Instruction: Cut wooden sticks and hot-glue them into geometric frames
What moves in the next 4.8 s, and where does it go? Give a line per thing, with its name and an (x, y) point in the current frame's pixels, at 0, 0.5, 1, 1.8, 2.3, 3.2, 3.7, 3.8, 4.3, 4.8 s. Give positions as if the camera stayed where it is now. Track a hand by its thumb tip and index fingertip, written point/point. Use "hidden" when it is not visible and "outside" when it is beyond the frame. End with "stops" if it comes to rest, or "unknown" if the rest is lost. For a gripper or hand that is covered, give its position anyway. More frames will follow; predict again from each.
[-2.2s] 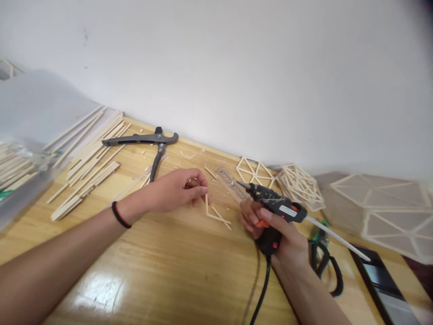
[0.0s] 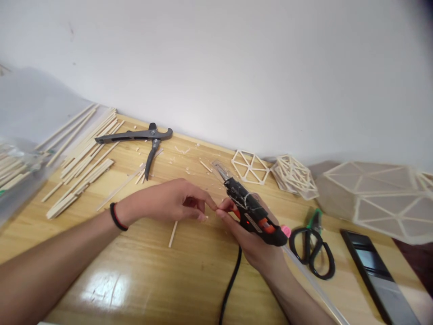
black hot glue gun: (253, 211) (259, 204) (264, 198) (261, 201) (251, 204) (250, 207) (251, 207) (250, 207) (263, 198) (233, 204)
V-shaped glued stick piece: (177, 219) (177, 215) (180, 212) (181, 205) (180, 204) (181, 205) (182, 205) (182, 204) (181, 204) (187, 201)
left hand: (202, 217)/(214, 218) (203, 211)/(217, 204) (204, 208)/(208, 207) (203, 201)/(203, 196) (199, 198)/(195, 197) (199, 199)/(193, 198) (200, 198)/(194, 198) (200, 198)/(193, 197) (200, 198)/(194, 197) (201, 201)/(198, 204)

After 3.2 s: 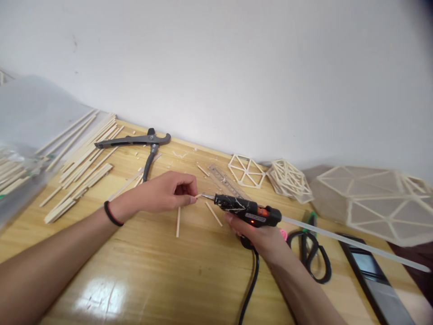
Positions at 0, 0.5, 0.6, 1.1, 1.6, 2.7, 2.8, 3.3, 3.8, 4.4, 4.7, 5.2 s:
black hot glue gun: (247, 210) (248, 211) (247, 211) (260, 202) (231, 208) (227, 208) (227, 208) (222, 205) (222, 204) (220, 202) (223, 203) (266, 205)
V-shaped glued stick piece: (179, 209) (180, 208) (180, 208) (179, 208) (184, 204) (178, 208) (179, 208) (177, 207) (174, 201) (173, 201) (174, 202) (183, 219)
short wooden stick: (214, 214) (214, 214) (214, 214) (214, 214) (211, 208) (210, 209) (210, 209) (207, 208) (208, 208) (204, 206) (206, 207) (224, 224)
left hand: (197, 203)/(192, 202) (198, 202)/(192, 201) (198, 202)/(191, 201) (198, 202)/(192, 201) (199, 205)/(196, 208) (198, 200)/(196, 206) (198, 200)/(196, 205) (201, 198)/(192, 195) (175, 233)/(171, 229) (168, 230)/(172, 228) (169, 229)/(173, 226) (232, 239)/(220, 227)
right hand: (223, 213)/(233, 224) (223, 214)/(232, 222) (223, 214)/(232, 221) (234, 201)/(239, 213) (215, 214)/(221, 218) (218, 213)/(217, 218) (218, 212)/(217, 217) (218, 213)/(217, 218) (218, 211)/(217, 216) (217, 211)/(214, 216) (220, 211)/(219, 219) (254, 213)/(228, 218)

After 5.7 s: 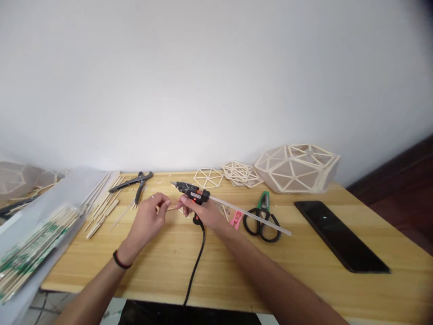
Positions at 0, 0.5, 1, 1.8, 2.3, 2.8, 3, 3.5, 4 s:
black hot glue gun: (194, 193) (207, 183) (207, 184) (184, 226) (183, 236) (219, 189) (226, 207) (206, 223) (172, 232)
short wooden stick: (175, 186) (175, 185) (172, 188) (166, 191) (169, 193) stops
short wooden stick: hidden hidden hidden (218, 222) (218, 222) (218, 222) (218, 222) (197, 229) (162, 237)
left hand: (169, 200)/(169, 206) (168, 185)/(171, 182) (168, 190)/(171, 191) (164, 192)/(169, 190) (165, 195)/(171, 189) (167, 196)/(173, 197) (165, 197)/(174, 195) (165, 194)/(170, 194) (162, 191)/(166, 195)
right hand: (181, 197)/(179, 206) (194, 187)/(195, 184) (197, 185)/(196, 191) (173, 229)/(181, 234) (173, 241)/(181, 242) (201, 192)/(209, 198) (210, 212)/(222, 212) (191, 228)/(202, 229) (160, 238)/(168, 237)

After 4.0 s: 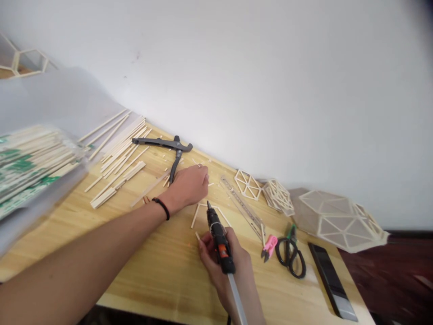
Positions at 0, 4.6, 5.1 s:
short wooden stick: (198, 237) (202, 198) (203, 198)
left hand: (205, 175)/(205, 181) (196, 214)/(206, 200) (197, 215)/(207, 201)

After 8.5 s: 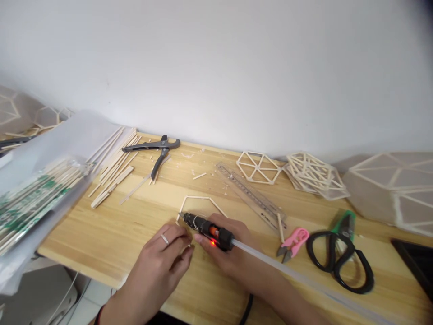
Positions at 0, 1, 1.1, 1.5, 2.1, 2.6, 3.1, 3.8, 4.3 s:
black hot glue gun: (208, 231) (272, 210) (308, 215) (294, 217) (249, 236) (247, 231) stops
short wooden stick: (281, 227) hidden hidden hidden (230, 238) (226, 235) (225, 236) (220, 233) (219, 232)
left hand: (190, 246)/(196, 247) (164, 257)/(174, 254) (155, 248)/(164, 248) (210, 202)/(215, 205) (218, 206)/(220, 213) (221, 205)/(220, 214) (216, 203)/(219, 212) (214, 203)/(215, 209) (192, 235)/(197, 231)
right hand: (197, 234)/(206, 242) (245, 210)/(248, 217) (269, 212)/(274, 219) (274, 222)/(288, 228) (225, 235)/(240, 247) (220, 229)/(235, 240) (217, 231)/(230, 232) (216, 230)/(227, 221) (217, 231)/(227, 222)

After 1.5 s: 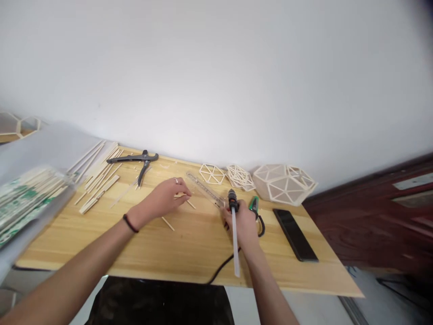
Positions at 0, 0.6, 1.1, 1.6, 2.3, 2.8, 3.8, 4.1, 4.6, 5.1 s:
black hot glue gun: (233, 201) (211, 216) (210, 214) (210, 214) (209, 212) (210, 213) (209, 208) (204, 202) stops
left hand: (188, 196)/(190, 198) (192, 201)/(193, 207) (193, 200)/(193, 207) (190, 200)/(192, 206) (189, 200)/(189, 204) (176, 223)/(179, 219) (168, 194)/(168, 195) (169, 196)/(169, 199) (169, 196)/(175, 198) (170, 195)/(176, 198)
right hand: (224, 207)/(231, 208) (197, 219)/(206, 225) (194, 216)/(203, 222) (192, 217)/(200, 218) (191, 216)/(198, 211) (192, 217)/(198, 210) (193, 209)/(197, 209) (191, 206)/(195, 205) stops

